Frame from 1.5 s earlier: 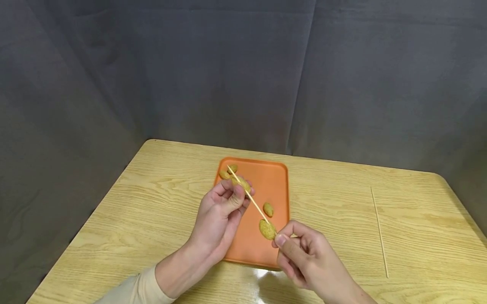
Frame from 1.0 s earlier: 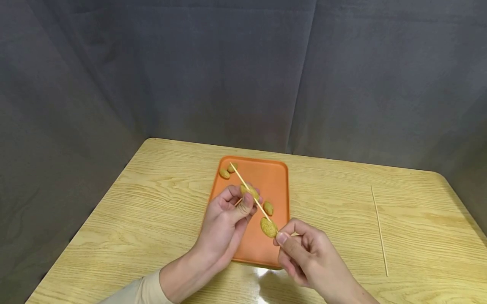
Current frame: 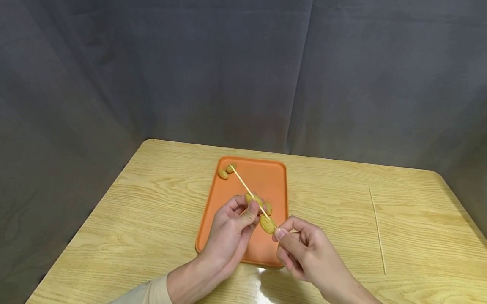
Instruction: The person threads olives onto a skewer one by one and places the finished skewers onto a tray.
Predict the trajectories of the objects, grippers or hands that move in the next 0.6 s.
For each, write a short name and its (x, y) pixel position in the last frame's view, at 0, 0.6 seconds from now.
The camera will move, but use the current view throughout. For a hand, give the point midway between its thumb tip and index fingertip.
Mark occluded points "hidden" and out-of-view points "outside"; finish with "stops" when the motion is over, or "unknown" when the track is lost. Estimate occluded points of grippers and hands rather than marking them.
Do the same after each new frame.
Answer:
wooden skewer: (266, 215) (303, 201)
green olive: (267, 224) (296, 198)
green olive: (254, 201) (283, 174)
right hand: (275, 232) (301, 213)

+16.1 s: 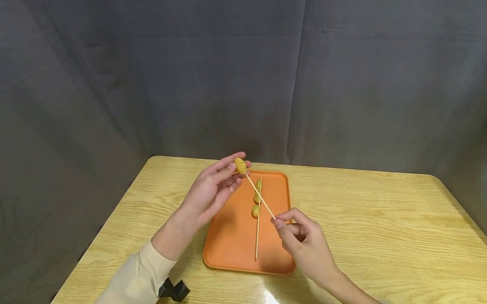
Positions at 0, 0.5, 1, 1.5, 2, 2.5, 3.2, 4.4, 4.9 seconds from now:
wooden skewer: hidden (275, 220) (275, 220) (274, 222) (275, 226) (275, 227) (276, 228) stops
green olive: hidden (238, 165) (240, 168) (240, 172) (242, 176) (244, 180) (245, 181) (248, 183) (249, 185)

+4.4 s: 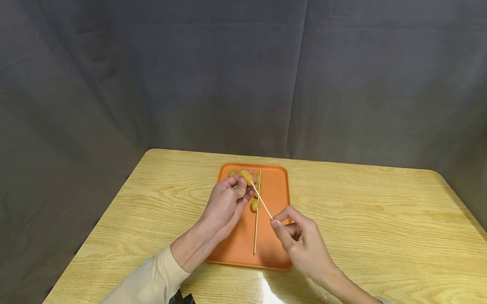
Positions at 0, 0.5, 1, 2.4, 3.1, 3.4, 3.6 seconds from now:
wooden skewer: (276, 225) (277, 226) (277, 226) (284, 225) (278, 206) (280, 203) (283, 200)
green olive: (247, 177) (248, 179) (248, 179) (268, 205) (260, 184) (261, 181) (263, 177)
left hand: (251, 177) (252, 179) (252, 181) (266, 203) (263, 182) (261, 179) (253, 171)
right hand: (271, 221) (271, 222) (271, 221) (275, 215) (277, 209) (280, 209) (283, 206)

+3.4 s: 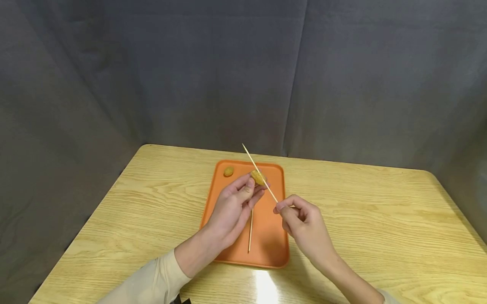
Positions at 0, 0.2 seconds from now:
left hand: (258, 177) (250, 169)

